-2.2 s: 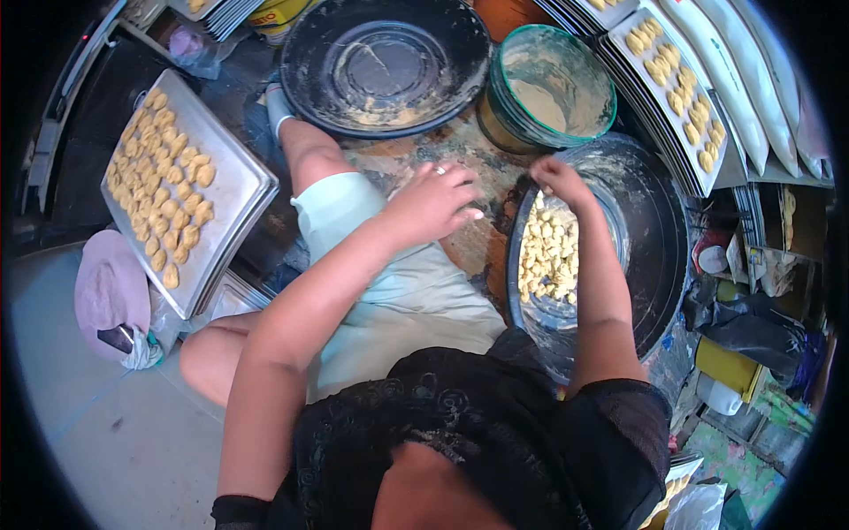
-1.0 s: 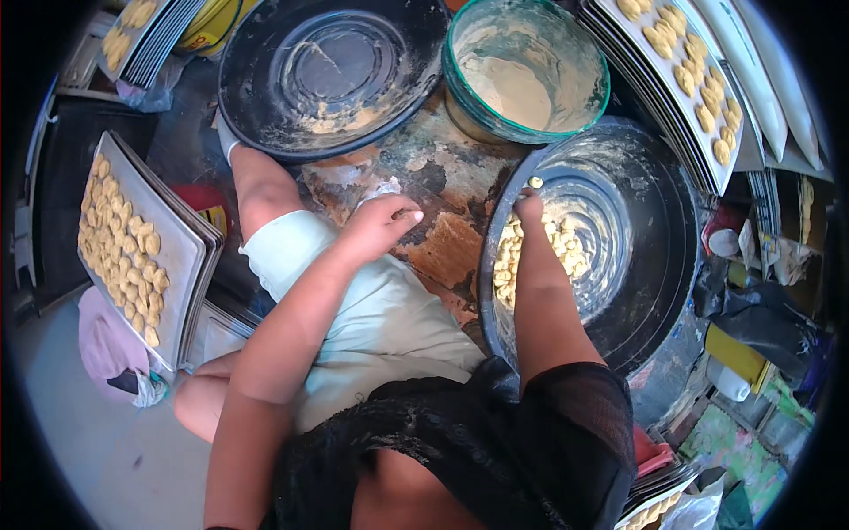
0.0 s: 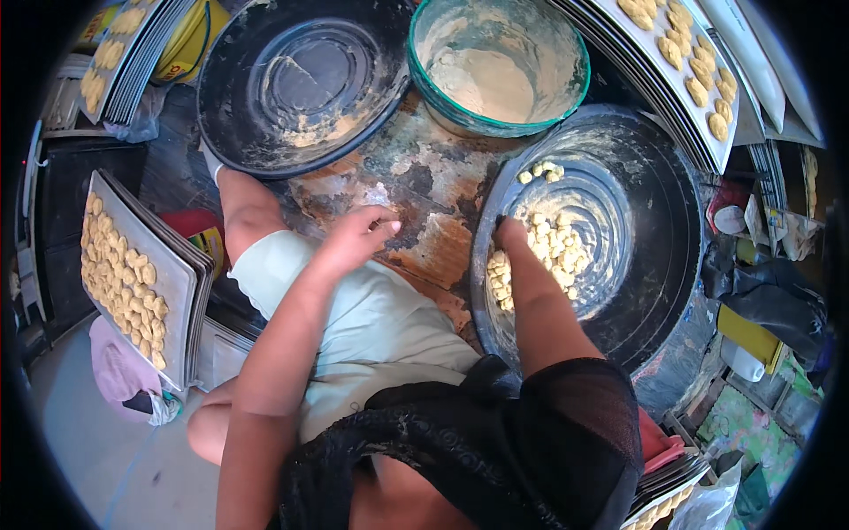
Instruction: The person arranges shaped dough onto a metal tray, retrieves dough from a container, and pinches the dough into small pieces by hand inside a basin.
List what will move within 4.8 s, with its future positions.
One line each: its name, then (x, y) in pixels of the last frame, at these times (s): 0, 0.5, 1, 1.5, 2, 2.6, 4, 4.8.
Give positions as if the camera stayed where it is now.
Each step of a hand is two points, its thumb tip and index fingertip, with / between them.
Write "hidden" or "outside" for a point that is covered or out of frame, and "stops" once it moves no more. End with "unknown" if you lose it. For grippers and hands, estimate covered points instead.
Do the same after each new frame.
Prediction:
small handful of shaped dough: hidden hidden hidden hidden (496, 192) (163, 285) (162, 293) (162, 293)
left hand: (396, 226)/(391, 222) (421, 220)/(417, 217) (399, 219)/(396, 210) (389, 224)/(389, 218) (183, 305)/(178, 296) (179, 300)/(169, 292) (151, 324)/(142, 318) (148, 331)/(141, 324)
right hand: (497, 230)/(502, 226) (506, 223)/(506, 222) (510, 192)/(505, 193) (501, 212)/(497, 212) (502, 158)/(495, 145) (168, 272)/(164, 267) (99, 201)/(91, 185) (132, 214)/(128, 208)

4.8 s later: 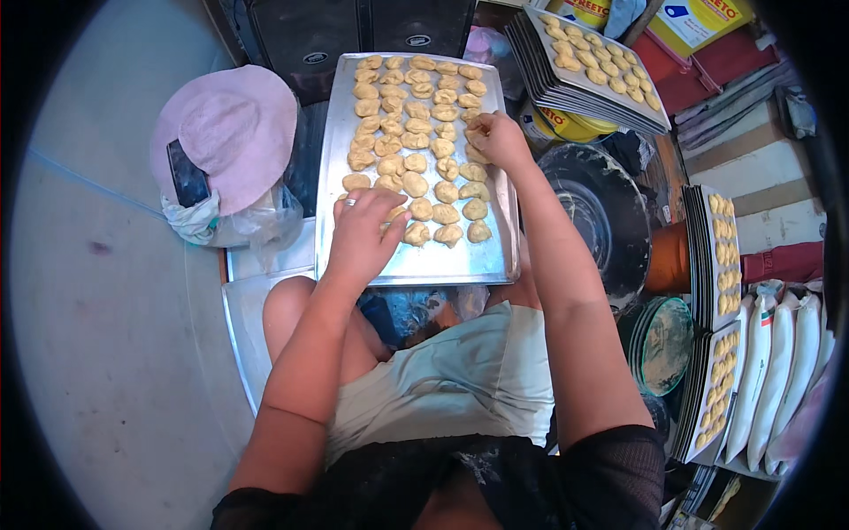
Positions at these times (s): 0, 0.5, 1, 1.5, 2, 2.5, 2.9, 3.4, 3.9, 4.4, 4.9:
empty metal baking tray: (247, 331) (247, 331) (247, 331) (247, 331) (247, 331) (247, 331) (247, 331) (247, 331) (247, 331) (247, 331) (273, 344)
left hand: (406, 219)/(402, 202) (404, 224)/(401, 206) (412, 224)/(410, 206) (414, 232)/(412, 214) (401, 246)/(397, 219) (401, 251)/(403, 232) (380, 201)/(361, 170) (367, 124)/(365, 113) (375, 143)/(356, 108) (368, 194)/(342, 164) (229, 318)/(211, 305)
right hand: (473, 139)/(472, 127) (476, 130)/(479, 123) (483, 107)/(485, 99) (476, 200)/(468, 191) (464, 236)/(466, 225) (447, 255)/(444, 235) (412, 254)/(410, 216) (422, 232)/(425, 197) (425, 235)/(431, 198) (440, 226)/(453, 189) (414, 241)/(409, 215)

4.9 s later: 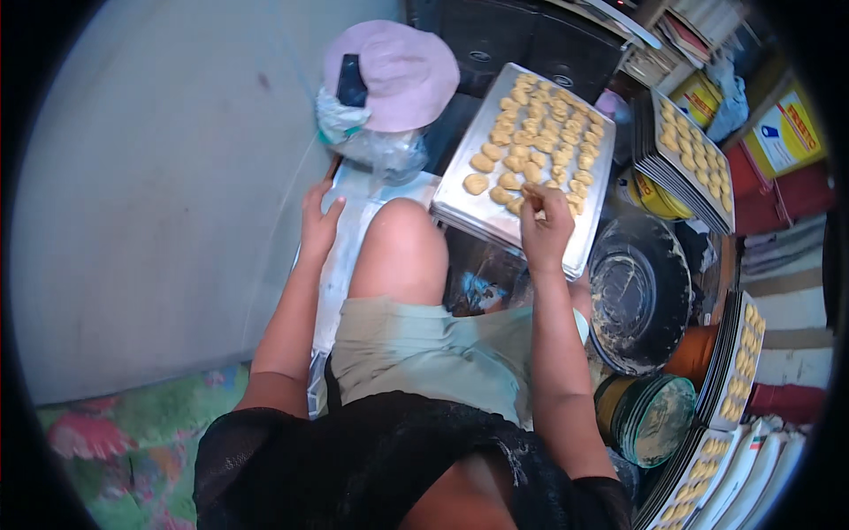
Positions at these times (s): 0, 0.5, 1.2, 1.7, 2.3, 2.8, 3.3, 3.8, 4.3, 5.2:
empty metal baking tray: (345, 252) (308, 268) (308, 268) (308, 268) (337, 270) (342, 263) (281, 206) (491, 88) (534, 171) (524, 170)
left hand: (338, 197)/(325, 182) (407, 185)/(415, 173) (453, 195)/(458, 187) (459, 189)/(462, 188) (310, 252)/(301, 250) (310, 291)/(291, 281) (214, 254)/(213, 261) (362, 28)/(364, 39) (461, 137)/(457, 133) (457, 135)/(453, 119)
right hand: (522, 201)/(528, 180) (532, 208)/(554, 189) (548, 238)/(572, 222) (550, 236)/(573, 220) (540, 222)/(560, 201) (554, 242)/(577, 224) (546, 220)/(566, 203) (572, 150)/(572, 141) (585, 231)/(596, 226) (544, 152)/(576, 136)

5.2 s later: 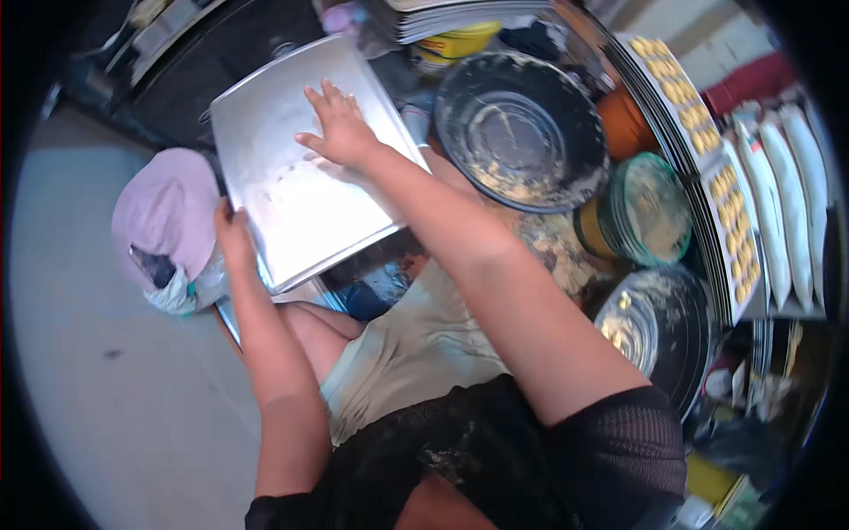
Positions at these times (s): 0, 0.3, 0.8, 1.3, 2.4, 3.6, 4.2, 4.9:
empty metal baking tray: (316, 162) (334, 137) stops
left hand: (243, 202)/(230, 192) (289, 168)/(266, 146) (513, 130)/(524, 94) (629, 234)/(633, 219) (621, 255)/(616, 248) (624, 258)/(621, 251) stops
right hand: (305, 139)/(318, 90) (581, 260)/(604, 224) (585, 326)/(584, 324) (611, 307)/(609, 300) (589, 216)/(589, 221) (581, 222)/(581, 226) (579, 203)/(576, 207) (588, 229)/(584, 231)

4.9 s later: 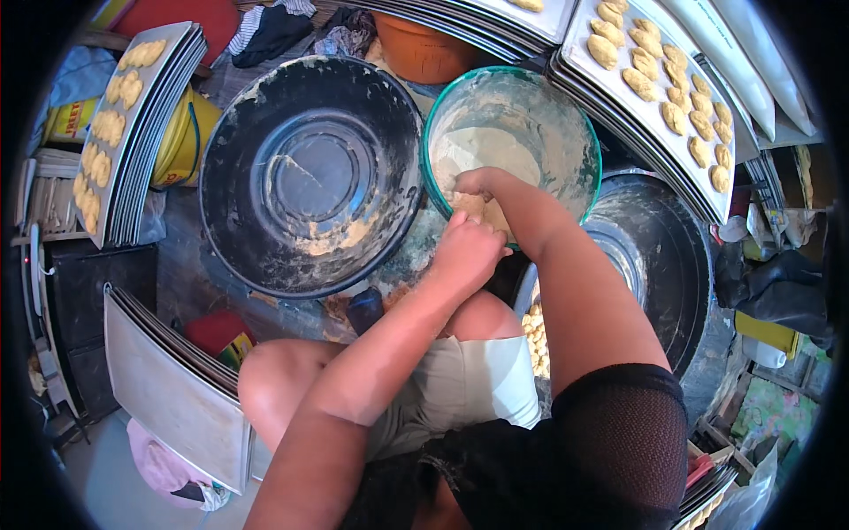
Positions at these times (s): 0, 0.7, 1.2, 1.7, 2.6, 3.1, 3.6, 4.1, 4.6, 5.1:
green-rimmed flour bucket: (511, 155) (531, 180) (545, 190) (535, 177) (505, 159) stops
clump of floured dough pieces: hidden hidden hidden hidden hidden hidden hidden hidden (522, 280) (593, 303)
left hand: (505, 250)/(494, 243) (560, 259)/(549, 227) (595, 328)/(588, 314) (565, 259)/(561, 231) (513, 258)/(512, 228) (611, 281)/(600, 265) (564, 292)/(558, 279) (564, 304)/(559, 284) (549, 284)/(538, 268) (621, 307)/(614, 308)
right hand: (456, 200)/(456, 202) (615, 261)/(610, 254) (600, 308)/(597, 302) (595, 234)/(592, 215) (455, 164)/(443, 165) (575, 277)/(574, 262) (610, 264)/(607, 260) (572, 355)/(569, 350) (541, 275)/(533, 263) (619, 327)/(614, 303)

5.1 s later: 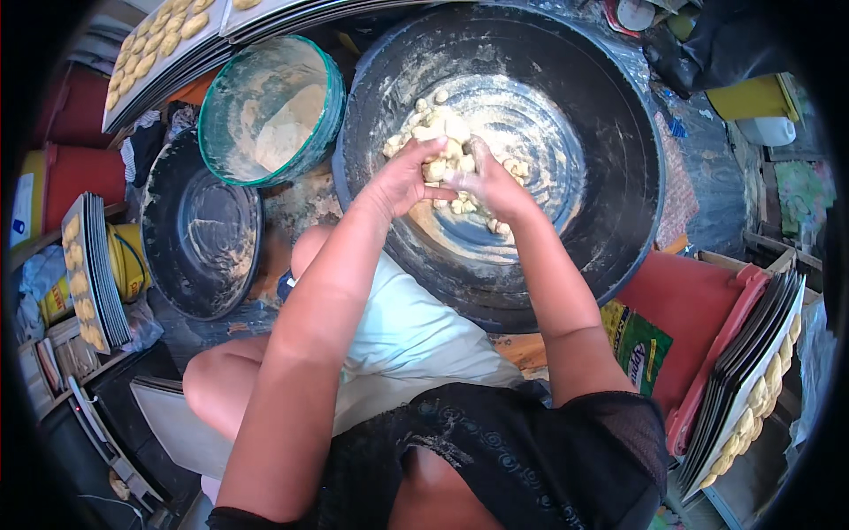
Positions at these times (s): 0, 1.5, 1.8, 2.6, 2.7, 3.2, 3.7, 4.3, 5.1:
clump of floured dough pieces: (447, 159) (433, 185) (439, 182) (431, 214) (430, 209) (428, 172) (443, 161) (427, 172) (434, 193)
left hand: (442, 140)/(457, 147) (438, 185)/(443, 157) (431, 160)/(441, 153) (432, 164)/(432, 163) (431, 154)/(431, 164) (420, 139)/(415, 148) (434, 153)/(443, 137) (428, 168)/(425, 145) (440, 157)/(451, 173)
right hand: (450, 161)/(446, 142) (490, 164)/(497, 155) (452, 185)/(452, 166) (443, 216)/(438, 207) (440, 199)/(445, 193) (429, 199)/(429, 177) (460, 192)/(455, 139) (455, 193)/(456, 165) (436, 194)/(438, 158)

